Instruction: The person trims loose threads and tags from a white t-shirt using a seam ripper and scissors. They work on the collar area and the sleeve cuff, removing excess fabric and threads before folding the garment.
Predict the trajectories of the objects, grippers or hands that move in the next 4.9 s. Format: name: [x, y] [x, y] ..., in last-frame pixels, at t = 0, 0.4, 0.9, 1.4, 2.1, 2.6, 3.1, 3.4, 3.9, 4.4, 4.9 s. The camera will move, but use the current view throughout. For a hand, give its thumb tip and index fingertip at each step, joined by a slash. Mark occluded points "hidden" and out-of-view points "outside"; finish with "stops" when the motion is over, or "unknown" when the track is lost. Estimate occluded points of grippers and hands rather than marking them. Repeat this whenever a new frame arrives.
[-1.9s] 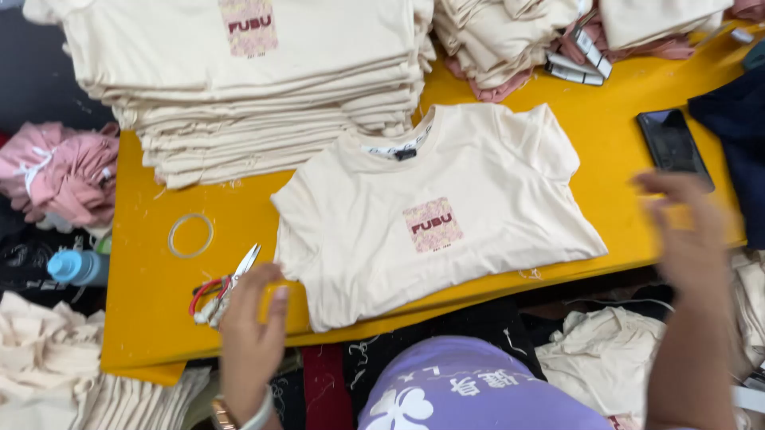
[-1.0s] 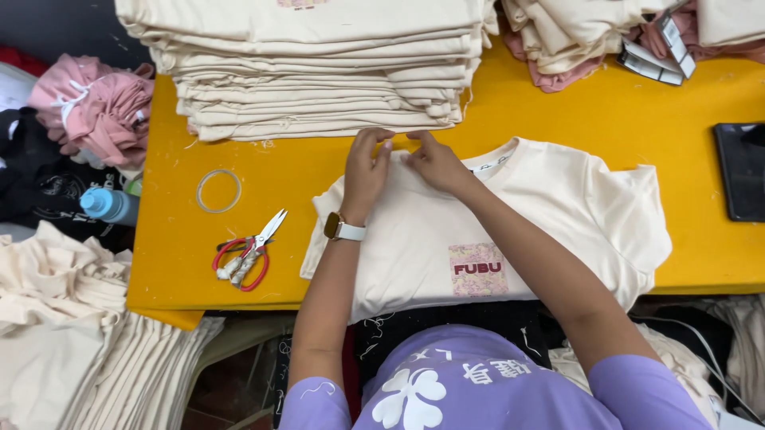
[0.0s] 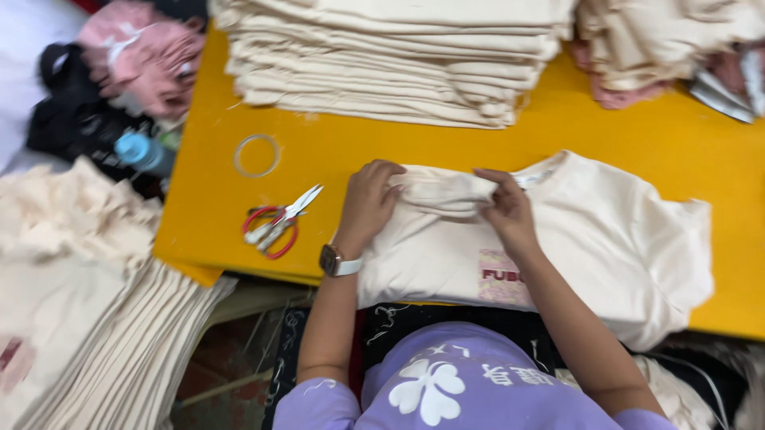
red-handled scissors: [280, 222] [278, 224] [254, 171] [256, 163] stops
black thread snips: [264, 211] [264, 211] [264, 211] [373, 192] [470, 213] [471, 216] [470, 217] [471, 218] [459, 221] [468, 213] [473, 213]
left hand: [401, 189]/[406, 173] [273, 237]/[253, 213] [265, 197]/[248, 166] [369, 209]/[371, 185] [471, 219]/[462, 210] [473, 222]/[462, 212] [470, 223]/[463, 213] [474, 223]/[469, 212] [479, 227]/[480, 207] [471, 221]/[460, 207] [476, 219]/[465, 208]
right hand: [482, 212]/[482, 175] [498, 205]/[495, 184] [477, 218]/[492, 191] [480, 225]/[492, 197] [478, 228]/[488, 208] [476, 228]/[487, 208] [478, 226]/[486, 207] [494, 212]/[488, 204] stops

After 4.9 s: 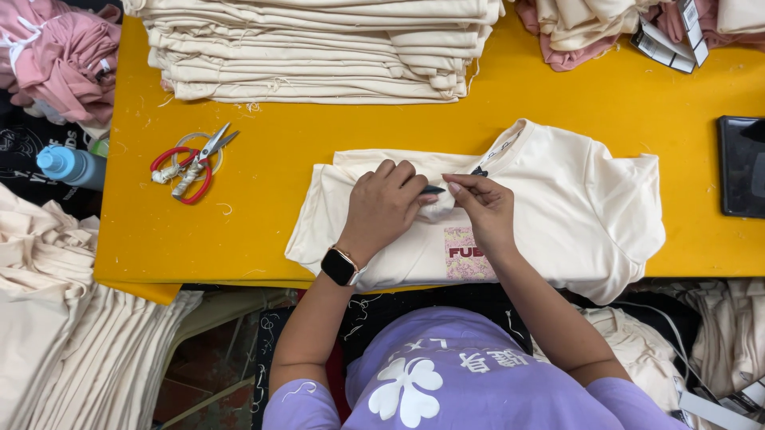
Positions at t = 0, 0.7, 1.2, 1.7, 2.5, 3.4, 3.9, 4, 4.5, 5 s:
black thread snips: [428, 190] [427, 193] [426, 194] [426, 195] [411, 191] [421, 192] stops

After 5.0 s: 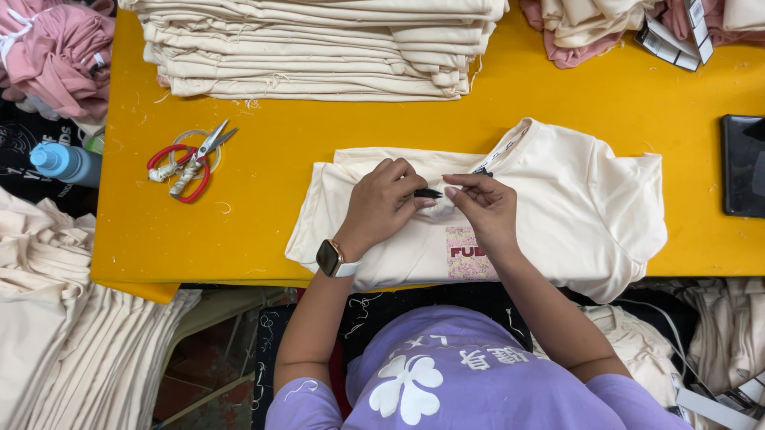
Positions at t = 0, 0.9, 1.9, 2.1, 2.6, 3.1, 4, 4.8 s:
cream FUBU t-shirt: [482, 215] [482, 216] [481, 217] [481, 216] [481, 216] [483, 213] [483, 226] [488, 230]
black thread snips: [426, 193] [420, 193] [427, 198] [415, 189] [424, 191] [364, 169] [331, 217] [459, 263]
left hand: [433, 199]/[425, 190] [431, 201]/[423, 192] [440, 201]/[441, 190] [429, 192]/[429, 183] [425, 196]/[420, 181] [379, 191]/[363, 170] [330, 233]/[332, 216] [472, 276]/[457, 256]
right hand: [445, 189]/[448, 176] [444, 188]/[445, 178] [448, 187]/[448, 176] [450, 189]/[448, 178] [450, 189]/[449, 176] [450, 202]/[457, 174] [592, 254]/[573, 254] [554, 255]/[548, 253]

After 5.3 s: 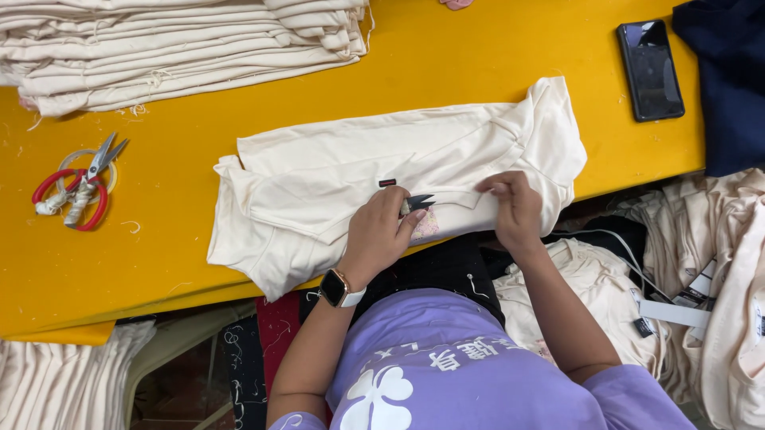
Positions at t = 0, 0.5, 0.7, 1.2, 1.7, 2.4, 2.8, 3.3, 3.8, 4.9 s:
black thread snips: [416, 203] [419, 207] [435, 199] [500, 131] [500, 134] [519, 139] [502, 133] [497, 132] [504, 140] [499, 130]
left hand: [423, 211]/[406, 197] [426, 224]/[411, 203] [447, 212]/[426, 196] [511, 139]/[495, 132] [503, 157]/[491, 132] [505, 141]/[501, 138] [502, 151]/[491, 137] [501, 156]/[491, 135] [511, 147]/[500, 137] [499, 158]/[491, 133]
right hand: [501, 177]/[490, 187] [457, 204]/[452, 184] [523, 165]/[515, 156] [514, 139]/[511, 136] [521, 134]/[521, 136] [531, 131]/[524, 135] [521, 132]/[522, 135] [553, 115]/[540, 123] [534, 140]/[531, 140] [521, 133]/[520, 137]

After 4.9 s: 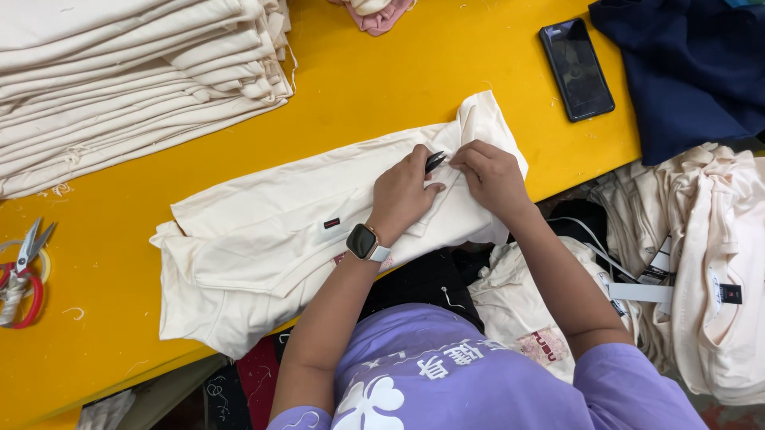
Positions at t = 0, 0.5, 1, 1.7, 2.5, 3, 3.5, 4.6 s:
cream FUBU t-shirt: [343, 216] [342, 218] [341, 219] [343, 218] [341, 220] [335, 225] [323, 232] [312, 239]
black thread snips: [434, 161] [434, 164] [454, 164] [430, 161] [430, 167] [398, 177] [368, 203] [347, 224]
left hand: [439, 188]/[427, 165] [450, 181]/[429, 158] [446, 172]/[441, 169] [437, 164]/[425, 161] [438, 191]/[427, 165] [422, 188]/[405, 176] [397, 202]/[383, 196] [386, 222]/[378, 208]
right hand: [457, 161]/[456, 165] [459, 161]/[460, 163] [466, 156]/[462, 162] [457, 163]/[459, 168] [481, 131]/[477, 155] [436, 197]/[443, 173] [405, 221]/[411, 208] [387, 221]/[397, 220]

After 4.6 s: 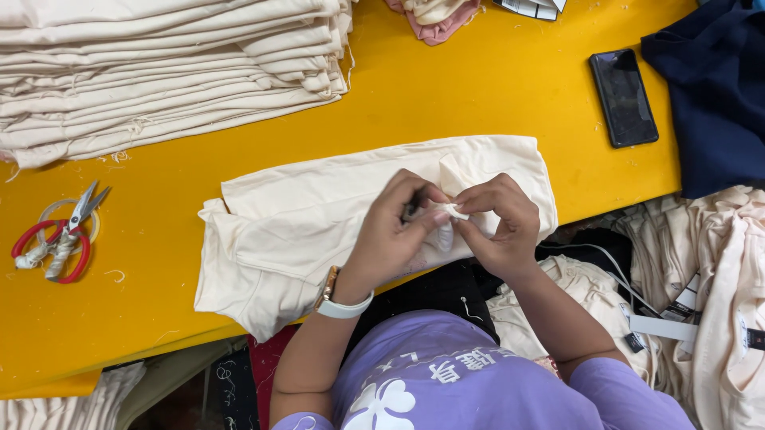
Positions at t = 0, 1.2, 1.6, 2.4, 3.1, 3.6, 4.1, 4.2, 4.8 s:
black thread snips: [410, 210] [432, 217] [444, 217] [409, 210] [411, 211] [433, 219] [403, 211] [420, 217] [430, 220]
left hand: [449, 212]/[442, 199] [445, 224]/[430, 211] [446, 222]/[435, 216] [440, 215]/[436, 204] [418, 206]/[423, 206] [445, 226]/[435, 211] [438, 217]/[423, 197] [440, 216]/[433, 209] [437, 226]/[425, 213]

